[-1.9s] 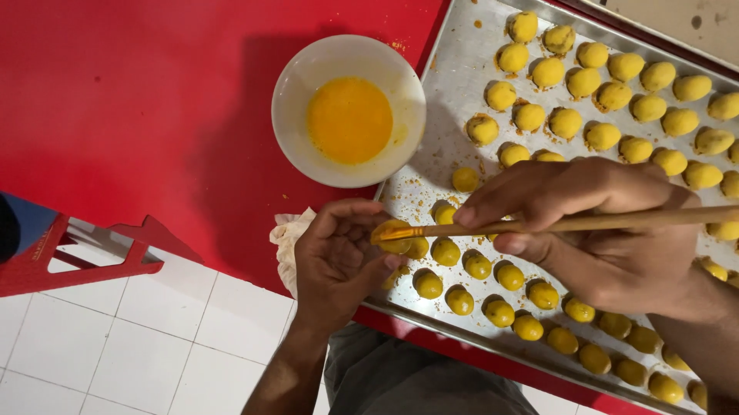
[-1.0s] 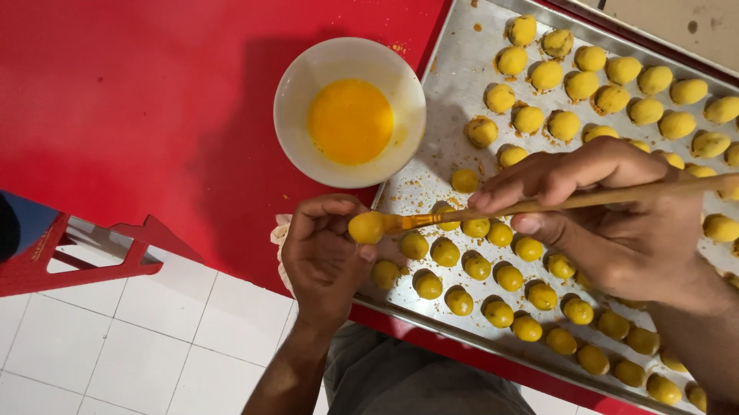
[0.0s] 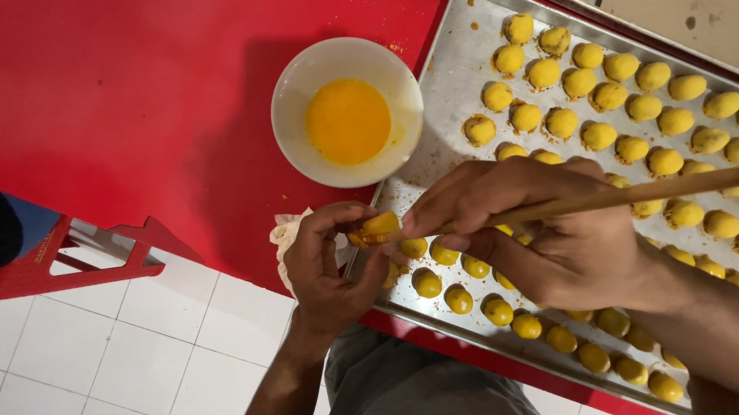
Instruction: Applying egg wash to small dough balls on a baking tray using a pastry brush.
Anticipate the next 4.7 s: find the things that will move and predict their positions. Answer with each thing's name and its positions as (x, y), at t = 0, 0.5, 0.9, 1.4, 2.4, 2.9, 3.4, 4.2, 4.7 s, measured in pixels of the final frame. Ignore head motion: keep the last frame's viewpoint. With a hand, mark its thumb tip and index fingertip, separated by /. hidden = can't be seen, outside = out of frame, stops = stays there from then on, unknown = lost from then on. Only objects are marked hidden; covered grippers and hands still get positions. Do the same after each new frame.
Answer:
wooden-handled pastry brush: (548, 209) (555, 179) (568, 172) (534, 193) (552, 195) (567, 178) (583, 185) (585, 194) (593, 184)
small yellow dough ball: (380, 226) (369, 231) (380, 229) (382, 227) (388, 231) (376, 230) (376, 217) (403, 232) (387, 227)
left hand: (383, 244)/(355, 213) (372, 242)/(342, 211) (392, 244)/(348, 213) (395, 243)/(351, 210) (395, 248)/(352, 218) (381, 248)/(345, 215) (377, 236)/(347, 207) (407, 252)/(382, 198) (386, 247)/(376, 204)
right hand: (451, 225)/(460, 228) (493, 206)/(510, 188) (499, 202)/(514, 188) (439, 227)/(447, 220) (468, 223)/(480, 218) (511, 201)/(533, 182) (508, 213)/(528, 194) (494, 214)/(522, 201) (537, 204)/(565, 181)

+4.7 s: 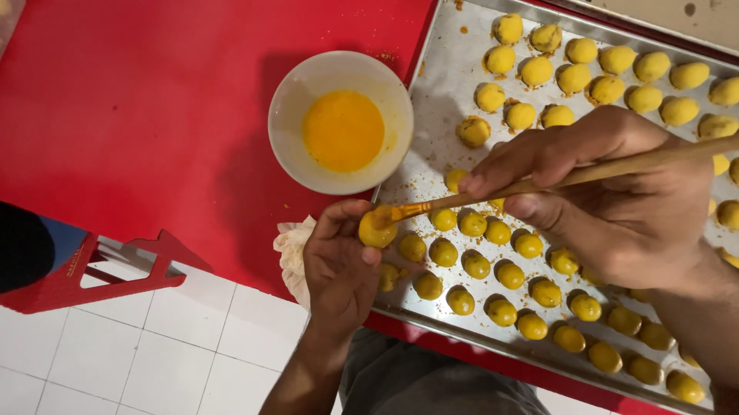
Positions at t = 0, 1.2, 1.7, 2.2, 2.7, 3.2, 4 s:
wooden-handled pastry brush: (560, 179) (571, 166) (583, 190) (586, 217) (595, 204) (606, 183) (597, 247)
small yellow dough ball: (376, 229) (396, 236) (399, 235) (382, 218) (390, 218) (400, 229) (396, 228)
left hand: (375, 248)/(366, 208) (393, 255)/(384, 218) (398, 254)/(387, 220) (385, 241)/(364, 216) (394, 237)/(374, 209) (415, 252)/(387, 214) (410, 244)/(378, 224)
right hand: (510, 200)/(532, 177) (502, 193)/(531, 164) (520, 207)/(551, 186) (517, 236)/(541, 218) (534, 223)/(555, 205) (547, 202)/(582, 177) (521, 260)/(545, 245)

